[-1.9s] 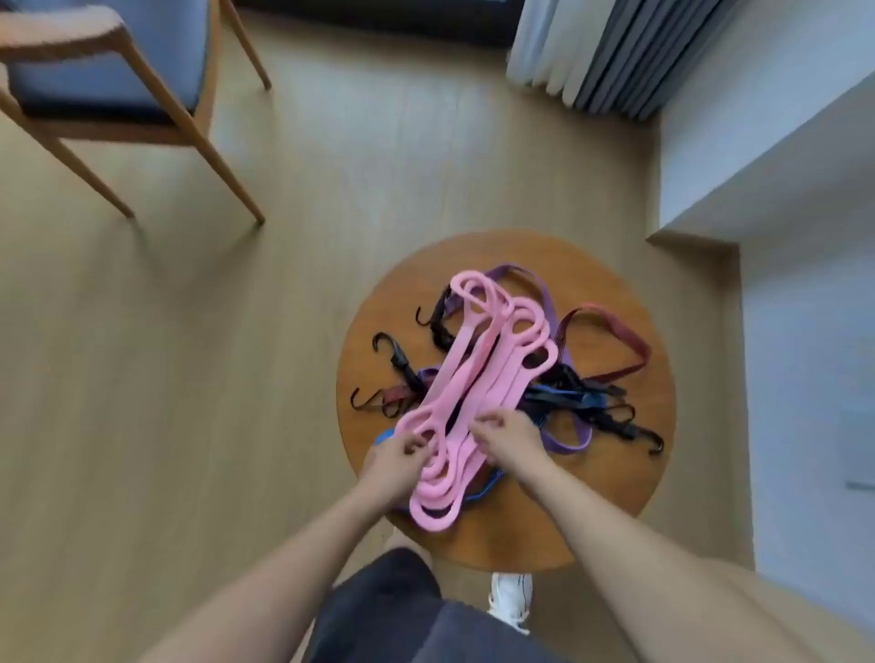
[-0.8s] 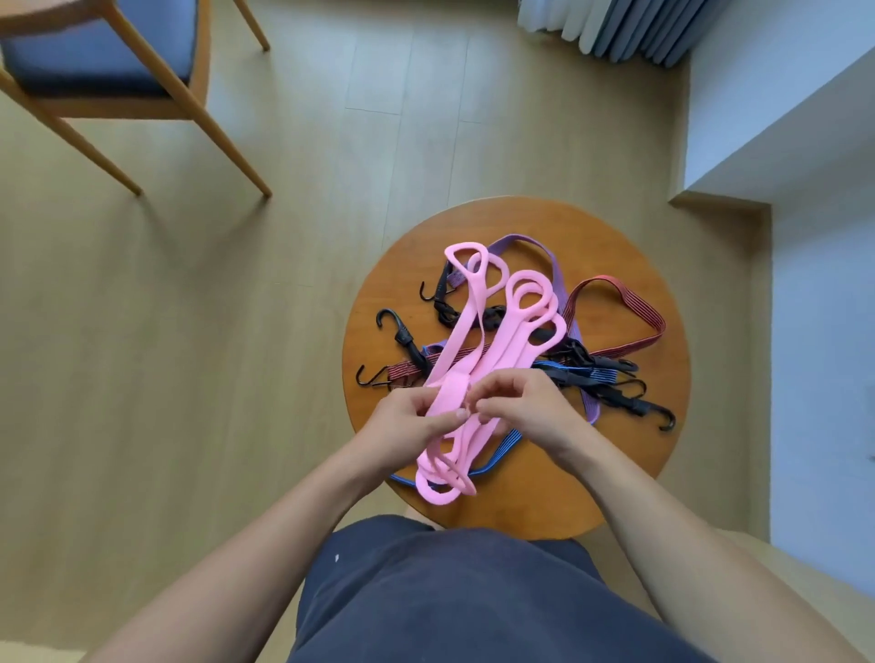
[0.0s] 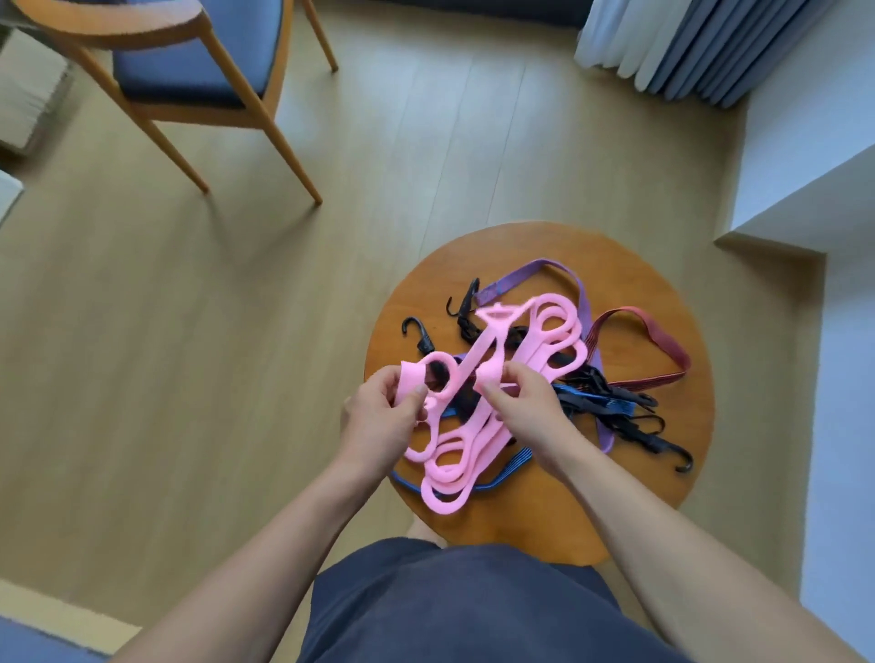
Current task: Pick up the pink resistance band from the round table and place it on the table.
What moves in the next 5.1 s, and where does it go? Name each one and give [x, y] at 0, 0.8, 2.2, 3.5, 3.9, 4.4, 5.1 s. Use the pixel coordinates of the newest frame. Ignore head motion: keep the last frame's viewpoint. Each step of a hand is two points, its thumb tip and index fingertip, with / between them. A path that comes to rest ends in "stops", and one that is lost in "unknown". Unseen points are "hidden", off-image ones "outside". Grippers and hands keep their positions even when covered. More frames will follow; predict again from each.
pink resistance band: [491, 369] [676, 349] outside outside outside outside outside
pink resistance band: [414, 383] [536, 328] outside outside outside hidden outside
left hand: [423, 379]/[429, 383] [560, 342]/[531, 321] unknown
right hand: [481, 376]/[478, 376] [670, 377]/[686, 350] outside outside outside outside outside

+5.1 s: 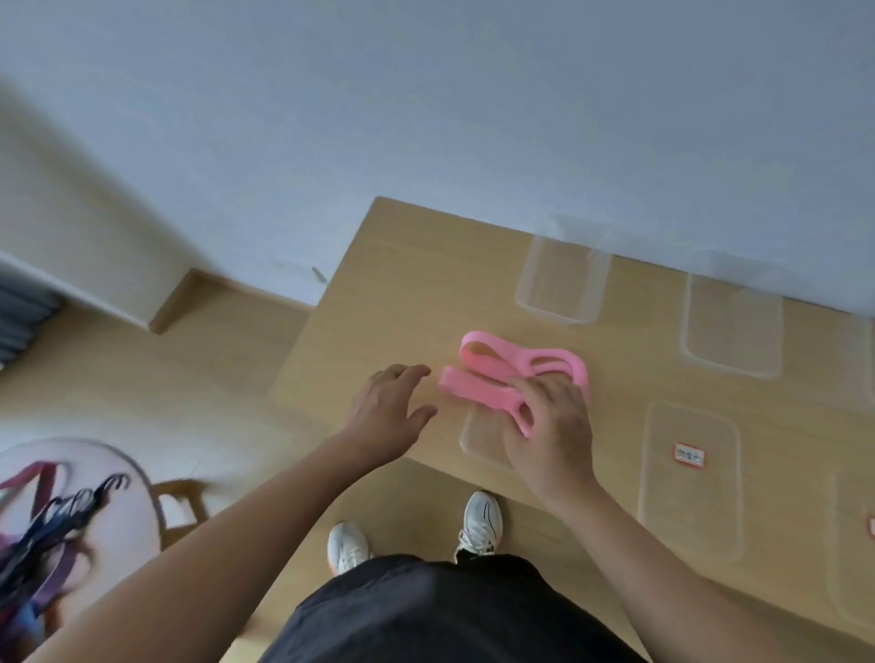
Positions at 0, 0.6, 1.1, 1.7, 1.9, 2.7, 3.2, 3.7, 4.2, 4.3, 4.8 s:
pink resistance band: [489, 394] [507, 373] stops
pink resistance band: hidden [13, 634] [13, 634] [13, 634] [13, 634] outside outside outside outside outside [194, 553]
left hand: [430, 406]/[425, 370] [72, 648]/[56, 608] outside outside outside outside outside outside outside outside [46, 641]/outside
right hand: [505, 415]/[511, 385] [140, 587]/[129, 532] outside outside outside outside outside outside outside outside outside/[156, 653]

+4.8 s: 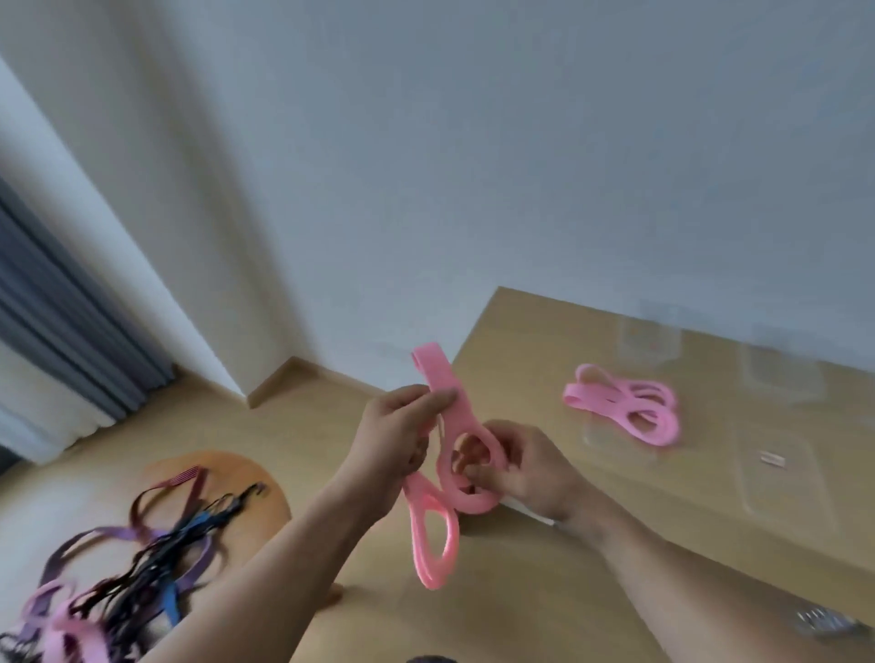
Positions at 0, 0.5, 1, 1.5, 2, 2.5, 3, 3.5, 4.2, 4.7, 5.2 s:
pink resistance band: [458, 424] [594, 483] [616, 430] [640, 436] stops
pink resistance band: [429, 519] [527, 542] [553, 443] [616, 390] [712, 402] [772, 438] stops
left hand: [451, 395]/[429, 425] [559, 446]/[550, 455] [608, 379]/[587, 406] [625, 299]/[626, 321] [697, 363]/[704, 344] [737, 423]/[736, 411] [664, 436]/[648, 413] [348, 600]/[323, 567] outside outside outside
right hand: [464, 467]/[464, 452] [652, 487]/[657, 478] [670, 414]/[672, 412] [646, 366]/[634, 374] [737, 423]/[746, 412] [828, 440]/[828, 424] [703, 451]/[699, 419] [432, 538]/[409, 492] [155, 646]/[119, 624] [34, 657]/[54, 645] [36, 661]/[46, 660]

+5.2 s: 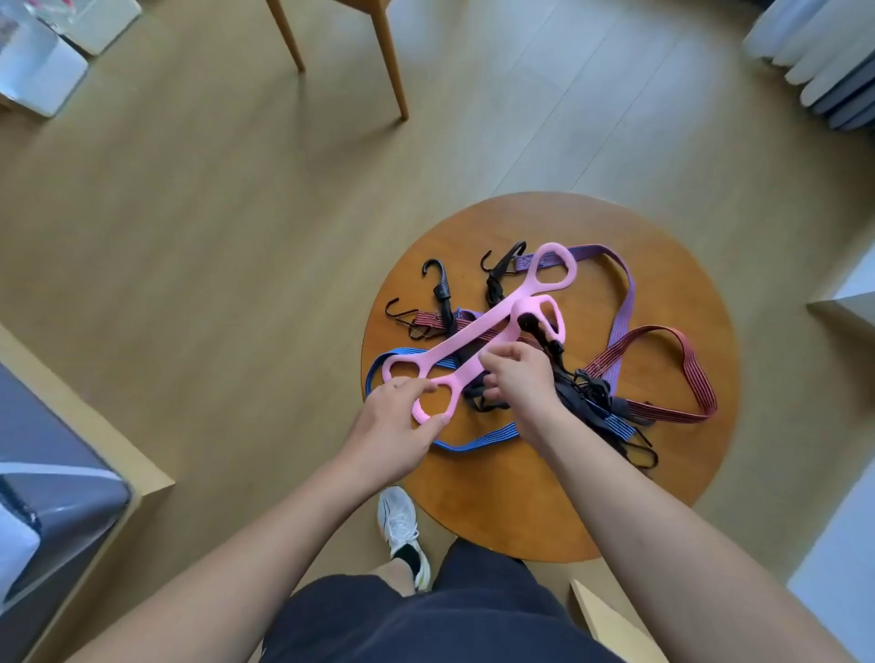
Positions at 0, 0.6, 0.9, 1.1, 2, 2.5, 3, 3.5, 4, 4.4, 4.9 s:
pink resistance band: [479, 362] [464, 353] [410, 346] [363, 313] [375, 240] [470, 412] hidden outside outside outside outside
pink resistance band: [479, 325] [479, 325] [479, 325] [478, 330] [467, 299] [659, 597] hidden outside outside outside outside
left hand: [444, 412]/[435, 381] [445, 396]/[458, 356] [419, 364]/[426, 366] [379, 352]/[368, 355] [321, 262]/[347, 246] [512, 453]/[572, 390] unknown
right hand: [482, 352]/[483, 353] [469, 365]/[468, 371] [485, 333]/[472, 343] [469, 328]/[467, 337] [462, 292]/[466, 301] outside unknown

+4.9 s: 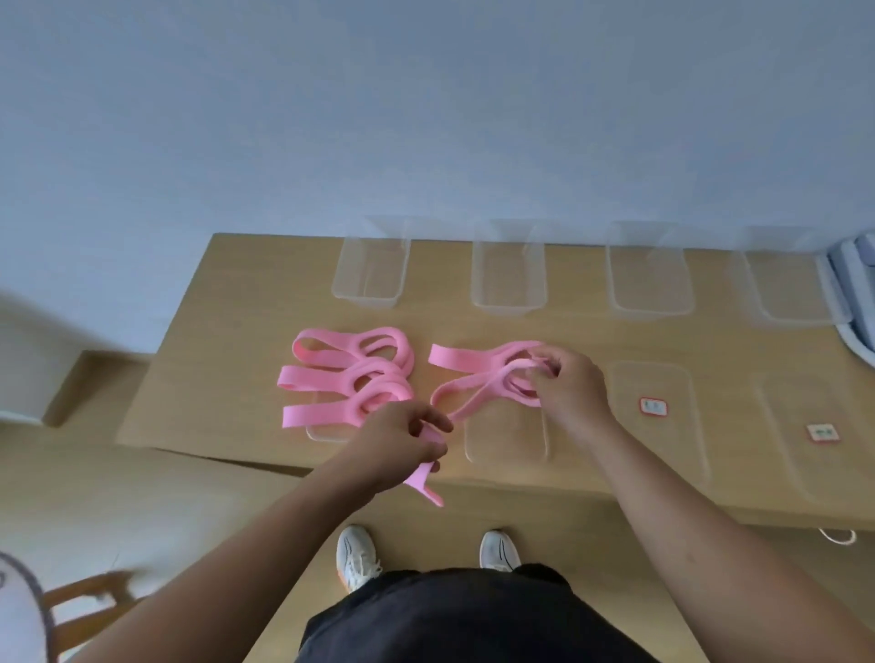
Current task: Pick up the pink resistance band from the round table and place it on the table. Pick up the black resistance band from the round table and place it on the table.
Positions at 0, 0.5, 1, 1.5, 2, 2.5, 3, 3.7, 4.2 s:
pink resistance band: [425, 465] [491, 427] [456, 400] [462, 385] [487, 350] [497, 361] [497, 414] [490, 433] hidden
pink resistance band: [489, 385] [446, 404] [446, 404] [446, 404] [446, 404] [446, 404] [446, 404] [446, 404] hidden
left hand: [433, 451]/[446, 434] [492, 391]/[504, 373] [444, 391]/[462, 355] [467, 322]/[468, 315] [485, 304]/[492, 291] [505, 306]/[497, 292] [433, 389]/[427, 378] [299, 531]/[288, 501] outside
right hand: [537, 373]/[524, 360] [476, 432]/[472, 430] [471, 366]/[461, 354] [473, 388]/[467, 375] [503, 368]/[497, 348] [498, 361]/[475, 367] [540, 422]/[538, 395] [360, 499]/[340, 433] outside

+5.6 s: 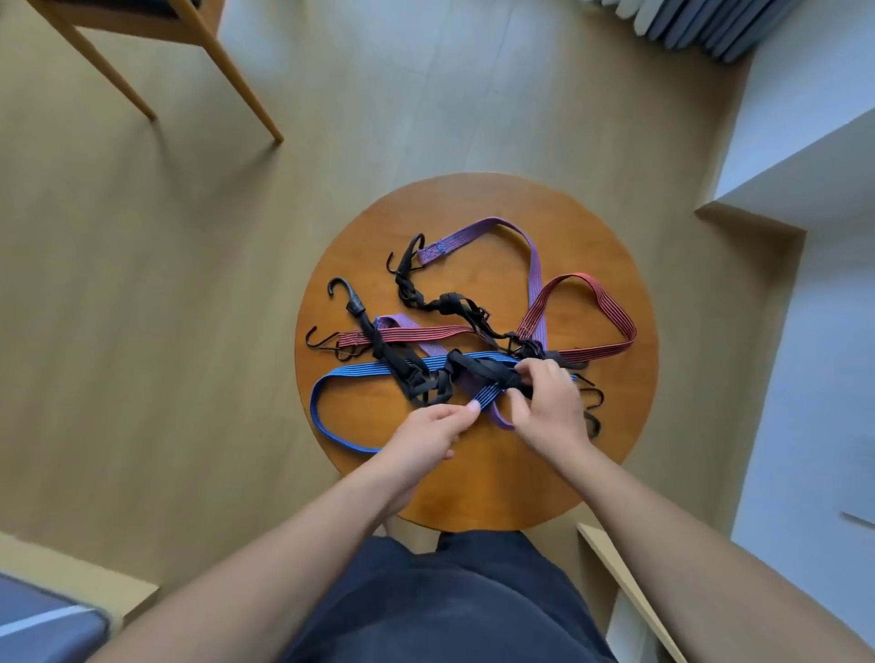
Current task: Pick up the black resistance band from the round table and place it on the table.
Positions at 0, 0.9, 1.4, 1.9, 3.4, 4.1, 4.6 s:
black hooked resistance band: [403, 366] [351, 373] [325, 359] [346, 416] [413, 406] outside outside
black hooked resistance band: [503, 373] [517, 333] [607, 539] [578, 636] [558, 543] hidden hidden
red striped bungee strap: [599, 303] [599, 303] [512, 402] [510, 437] [491, 378] [481, 498] [481, 498]
left hand: [476, 397]/[478, 407] [359, 359]/[384, 384] [205, 439]/[304, 401] [313, 594]/[347, 528] [466, 503]/[472, 480] unknown
right hand: [513, 390]/[518, 372] [513, 349]/[509, 345] [622, 483]/[601, 473] [640, 599]/[609, 566] [592, 467]/[580, 470] unknown

